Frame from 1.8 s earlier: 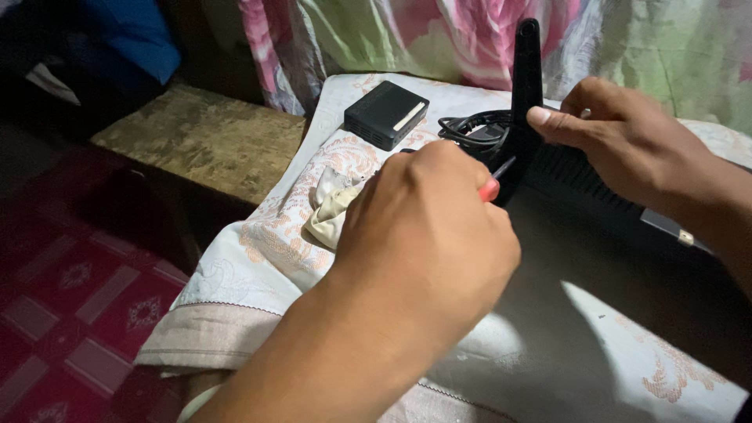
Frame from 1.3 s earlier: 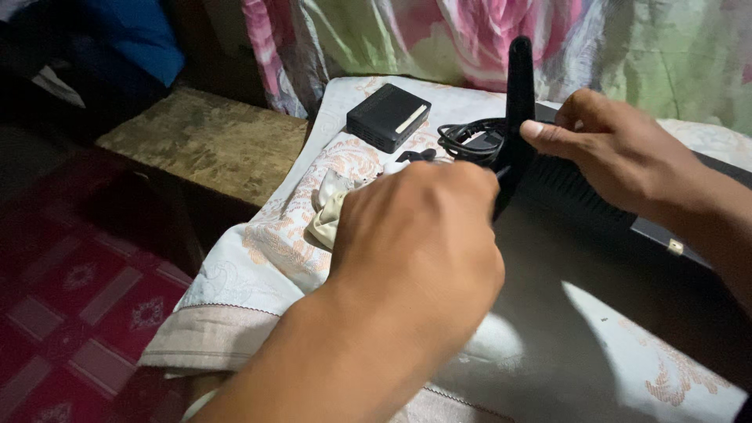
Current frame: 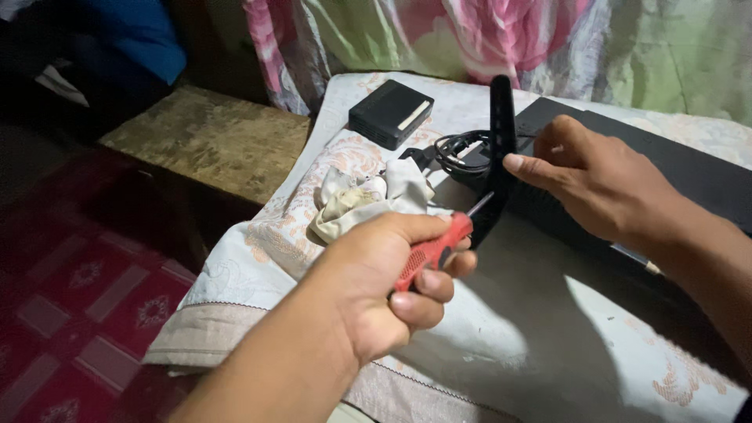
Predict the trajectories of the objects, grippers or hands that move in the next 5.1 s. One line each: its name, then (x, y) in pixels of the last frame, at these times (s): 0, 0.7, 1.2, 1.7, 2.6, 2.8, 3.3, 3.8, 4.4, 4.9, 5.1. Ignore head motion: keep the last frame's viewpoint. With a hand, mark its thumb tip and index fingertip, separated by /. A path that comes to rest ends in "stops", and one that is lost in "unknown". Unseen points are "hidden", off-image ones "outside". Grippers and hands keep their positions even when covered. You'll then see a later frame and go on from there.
red-handled screwdriver: (457, 228) (450, 241) (455, 243) (450, 238) (443, 236) (440, 241) (442, 242) (452, 237) (445, 238) (447, 240) (450, 246)
black flat-screen TV with stand leg: (635, 194) (638, 201) (645, 202) (647, 204) (643, 203) (645, 204) stops
left hand: (446, 220)/(453, 238) (446, 257)/(436, 277) (454, 238)/(456, 264) (457, 254)/(443, 268) (441, 258)/(423, 214) (423, 238)/(431, 265) (439, 262)/(418, 252) (421, 237)/(446, 250) (448, 258)/(424, 254) (428, 239)/(451, 257) (430, 248)/(447, 264)
right hand: (505, 160)/(542, 157) (522, 211)/(533, 166) (532, 219)/(555, 178) (537, 221)/(558, 182) (536, 217)/(556, 177) (536, 219)/(555, 180) (536, 221)/(556, 182) (540, 215)/(560, 177) (543, 220)/(560, 180) (538, 221)/(558, 180) (536, 220)/(559, 180)

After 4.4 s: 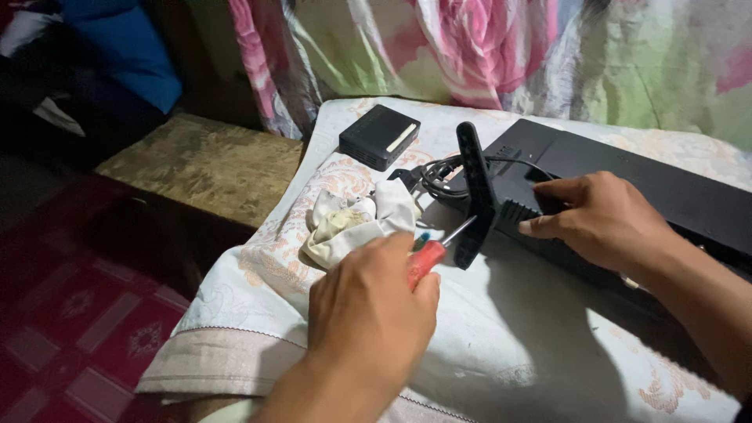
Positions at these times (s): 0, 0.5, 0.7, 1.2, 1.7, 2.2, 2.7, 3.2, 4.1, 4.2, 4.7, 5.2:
red-handled screwdriver: (430, 254) (432, 256) (435, 262) (432, 253) (434, 265) (430, 256) (438, 258) (426, 249) (442, 222) (446, 213) (460, 158) (454, 163)
black flat-screen TV with stand leg: (624, 217) (623, 216) (624, 217) (625, 215) (623, 215) (627, 215) (625, 215) (621, 214) (626, 205) (631, 203) (649, 196) (651, 196)
left hand: (434, 273)/(412, 270) (413, 256)/(437, 272) (415, 265)/(433, 279) (419, 245)/(423, 275) (415, 267)/(434, 279) (427, 285)/(423, 252) (428, 262)/(438, 283) (423, 263)/(412, 278) (427, 217)/(423, 263) (433, 201)/(437, 245) (437, 169)/(439, 163) (452, 183)/(416, 190)
right hand: (527, 232)/(542, 193) (522, 233)/(540, 192) (521, 232)/(541, 193) (523, 233)/(542, 196) (523, 233)/(542, 194) (524, 233)/(542, 194) (524, 230)/(542, 195) (524, 227)/(541, 188) (531, 210)/(546, 179) (530, 203)/(549, 168) (542, 174)/(563, 147) (548, 176)/(566, 149)

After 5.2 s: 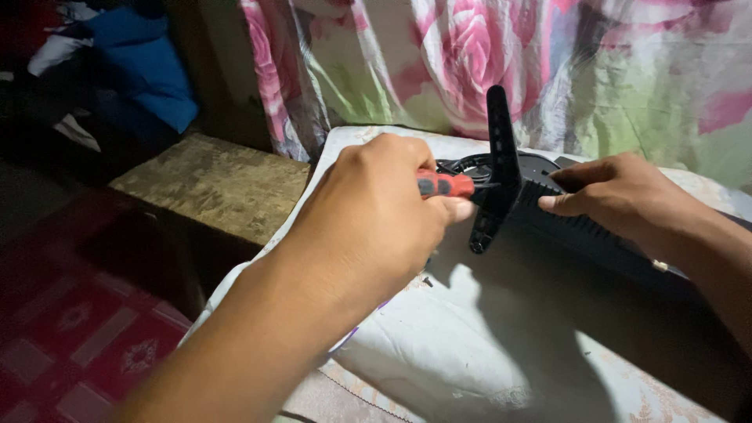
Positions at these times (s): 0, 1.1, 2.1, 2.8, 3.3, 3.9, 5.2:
red-handled screwdriver: (459, 186) (450, 190) (441, 233) (429, 261) (429, 289) (440, 278) (471, 236)
black flat-screen TV with stand leg: (639, 228) (629, 232) (615, 233) (613, 245) (602, 245) (604, 242) (608, 230)
left hand: (457, 203)/(423, 209) (425, 182)/(431, 157) (402, 275)/(411, 235) (409, 304)/(392, 277) (418, 335)/(409, 292) (418, 286)/(428, 304) (468, 255)/(466, 275)
right hand: (543, 205)/(560, 181) (540, 216)/(554, 188) (532, 229)/(547, 202) (529, 246)/(543, 217) (522, 259)/(546, 229) (526, 253)/(550, 227) (542, 214)/(554, 195)

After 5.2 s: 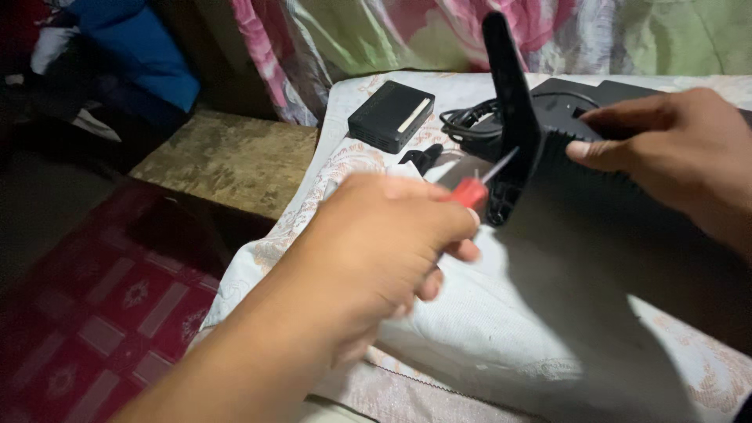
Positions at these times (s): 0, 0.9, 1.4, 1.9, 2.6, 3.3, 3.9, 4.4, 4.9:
red-handled screwdriver: (470, 194) outside (466, 173) (458, 248) (470, 267) (479, 252) (468, 241) (386, 238) (498, 199)
black flat-screen TV with stand leg: (664, 165) (740, 92) (698, 161) (672, 187) (669, 189) (673, 186) (673, 186) (680, 184) (693, 203)
left hand: (467, 219)/(466, 243) outside (396, 154)/(453, 188) (448, 271)/(436, 300) (451, 265)/(471, 291) (450, 251)/(479, 282) (459, 280)/(456, 232) (437, 267)/(410, 267) (539, 216)/(501, 235)
right hand: (573, 154)/(590, 127) (634, 58)/(625, 38) (588, 153)/(598, 117) (566, 202)/(579, 163) (568, 208)/(580, 171) (579, 192)/(589, 159) (572, 193)/(588, 159) (576, 186)/(580, 147) (559, 215)/(564, 174)

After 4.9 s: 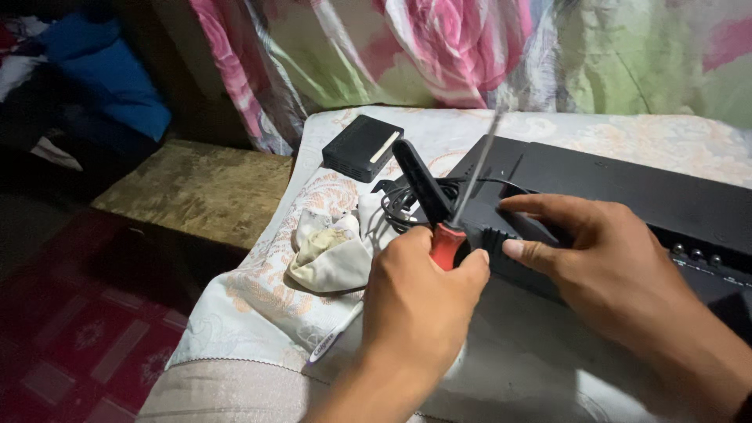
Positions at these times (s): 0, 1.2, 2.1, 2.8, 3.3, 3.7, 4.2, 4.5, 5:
red-handled screwdriver: (448, 237) (453, 263) (444, 269) (329, 281) (355, 259) (357, 265) (356, 259) (417, 236) (449, 211)
black flat-screen TV with stand leg: (617, 235) (606, 239) (612, 239) (613, 220) (625, 222) (632, 204) (694, 153) (693, 157) (679, 178)
left hand: (484, 253)/(453, 271) (482, 273)/(444, 278) (470, 287)/(443, 269) (356, 285)/(353, 293) (359, 286)/(340, 243) (372, 292)/(348, 254) (358, 282)/(344, 264) (409, 256)/(400, 264) (439, 229)/(423, 265)
right hand: (506, 248)/(510, 207) (503, 274)/(512, 237) (498, 289)/(478, 215) (527, 257)/(518, 183) (539, 268)/(542, 201) (556, 249)/(561, 198) (608, 153)/(603, 113) (594, 150)/(594, 108) (570, 163)/(572, 125)

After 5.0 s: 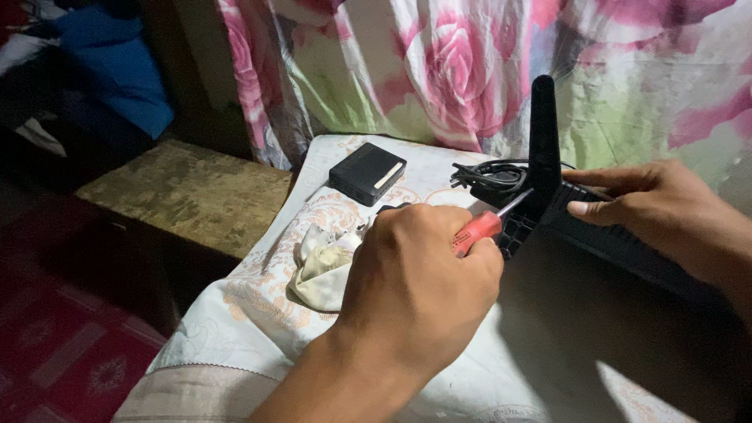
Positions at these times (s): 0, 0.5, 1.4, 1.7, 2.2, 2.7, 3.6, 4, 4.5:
red-handled screwdriver: (486, 224) (490, 224) (504, 218) (474, 249) (471, 260) (451, 294) (445, 310) (457, 310) (453, 316)
black flat-screen TV with stand leg: (652, 229) (648, 232) (636, 237) (627, 241) (618, 252) (623, 262) (611, 263) stops
left hand: (477, 239)/(458, 270) (487, 236)/(466, 267) (489, 240)/(489, 233) (465, 239)/(475, 268) (474, 275)/(465, 267) (432, 288)/(451, 317) (411, 315)/(423, 329) (455, 327)/(460, 340) (422, 326)/(436, 343)
right hand: (565, 207)/(566, 176) (565, 208)/(564, 178) (553, 218)/(553, 185) (545, 234)/(542, 199) (543, 247)/(548, 213) (537, 278)/(549, 238) (536, 283)/(555, 244) (543, 278)/(557, 239) (541, 279)/(555, 235)

